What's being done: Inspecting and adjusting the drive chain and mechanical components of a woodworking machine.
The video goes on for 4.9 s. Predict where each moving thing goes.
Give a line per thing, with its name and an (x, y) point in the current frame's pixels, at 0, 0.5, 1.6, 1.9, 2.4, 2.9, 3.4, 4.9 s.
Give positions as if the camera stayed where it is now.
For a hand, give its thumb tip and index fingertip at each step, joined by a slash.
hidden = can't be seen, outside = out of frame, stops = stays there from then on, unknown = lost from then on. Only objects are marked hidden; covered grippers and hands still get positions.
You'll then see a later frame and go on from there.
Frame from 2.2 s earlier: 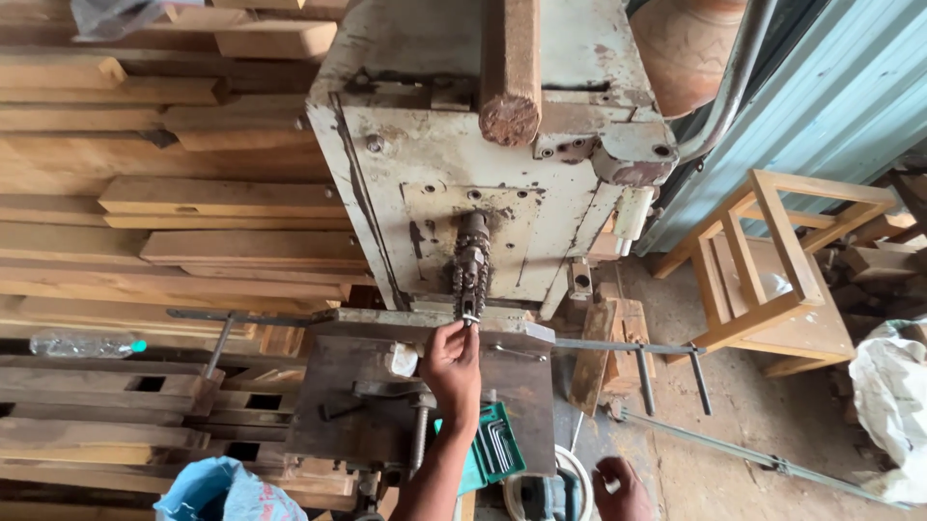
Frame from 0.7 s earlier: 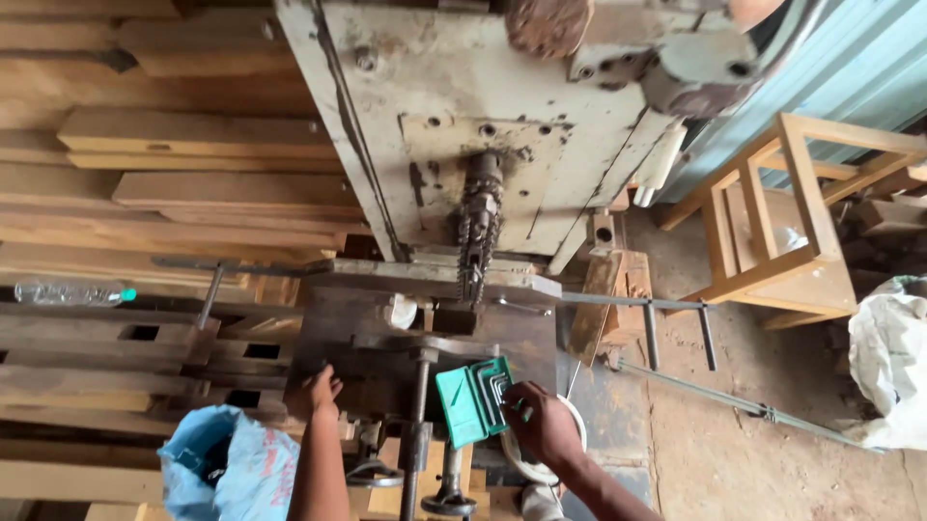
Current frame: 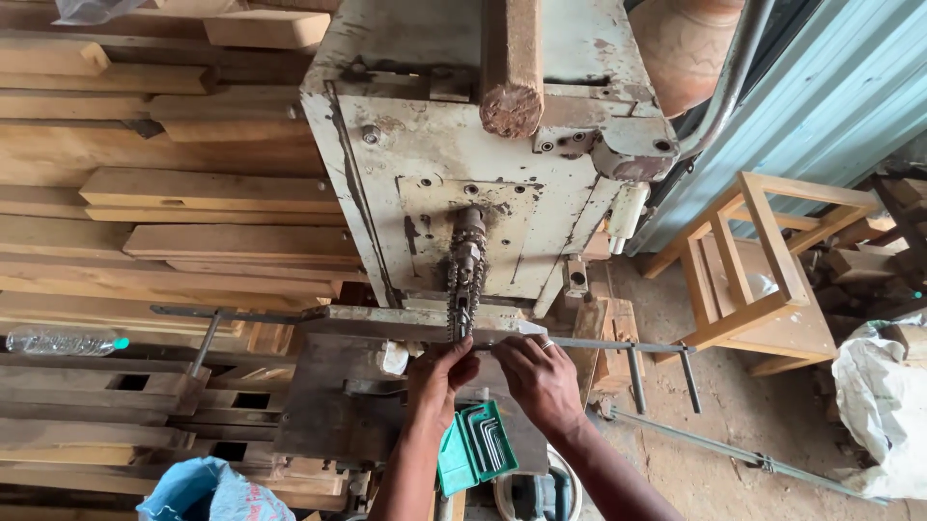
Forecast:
dark L-shaped hex key: (482, 347) (479, 344) (465, 343) (466, 345) (473, 344) (486, 350) (437, 368) (442, 367)
left hand: (466, 344)/(465, 343) (462, 338)/(462, 341) (448, 346)/(453, 346) (450, 345)/(457, 345) (448, 345)/(457, 347) (456, 343)/(464, 346) (422, 355)/(424, 349) (410, 358)/(408, 348)
right hand: (501, 358)/(498, 349) (494, 354)/(495, 340) (473, 343)/(465, 332) (476, 340)/(471, 329) (490, 345)/(484, 336) (508, 355)/(506, 349) (438, 369)/(433, 363) (455, 373)/(493, 322)

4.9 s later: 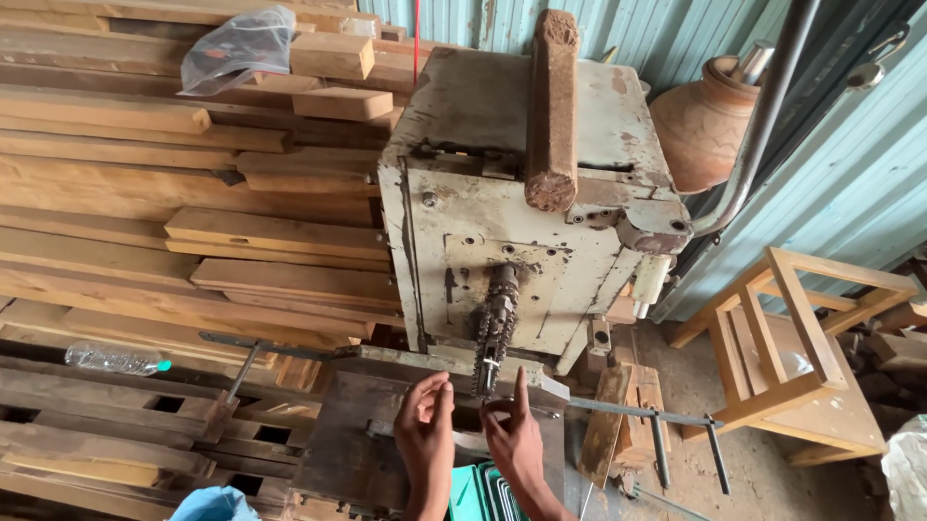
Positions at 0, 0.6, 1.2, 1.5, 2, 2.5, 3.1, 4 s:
dark L-shaped hex key: (475, 402) (499, 393) (462, 398) (487, 386) (463, 403) (507, 398) (465, 388) (511, 391)
left hand: (448, 389)/(446, 379) (465, 393)/(468, 390) (434, 379)/(440, 377) (478, 371)/(479, 362) (447, 407)/(440, 395) (468, 394)/(483, 383) (441, 395)/(445, 382) (481, 368)/(470, 366)
right hand: (487, 409)/(527, 363) (486, 411)/(518, 360) (480, 374)/(459, 384) (490, 376)/(477, 389) (488, 409)/(481, 394) (503, 406)/(528, 374) (486, 380)/(452, 380) (532, 401)/(537, 381)

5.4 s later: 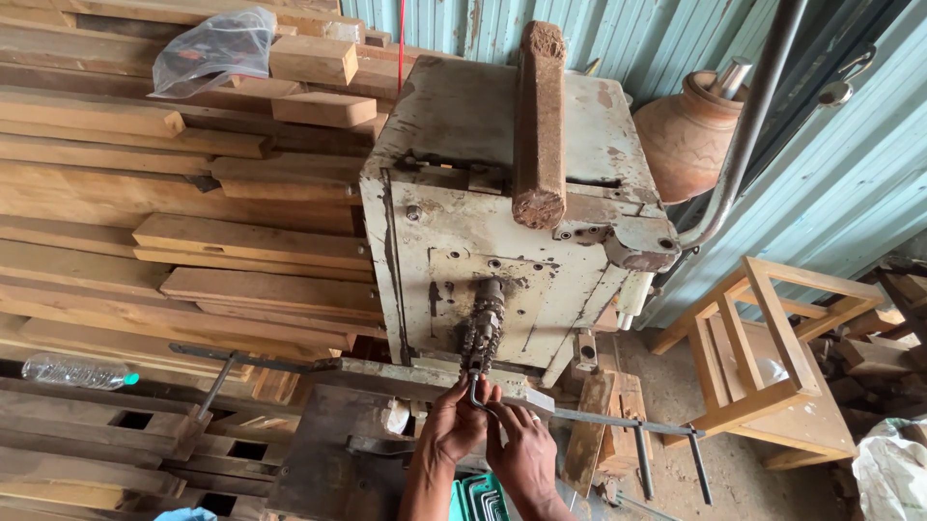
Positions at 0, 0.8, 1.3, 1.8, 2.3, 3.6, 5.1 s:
dark L-shaped hex key: (477, 398) (479, 389) (462, 386) (458, 386) (457, 384) (449, 396) (474, 384)
left hand: (465, 378)/(471, 377) (461, 375)/(472, 375) (454, 373)/(467, 370) (454, 373)/(465, 369) (456, 374)/(468, 369) (426, 380)/(437, 381) (461, 388)/(461, 378)
right hand: (493, 418)/(491, 406) (485, 415)/(490, 404) (470, 399)/(473, 388) (470, 407)/(458, 388) (456, 403)/(458, 387) (463, 388)/(455, 389) (472, 398)/(472, 386)

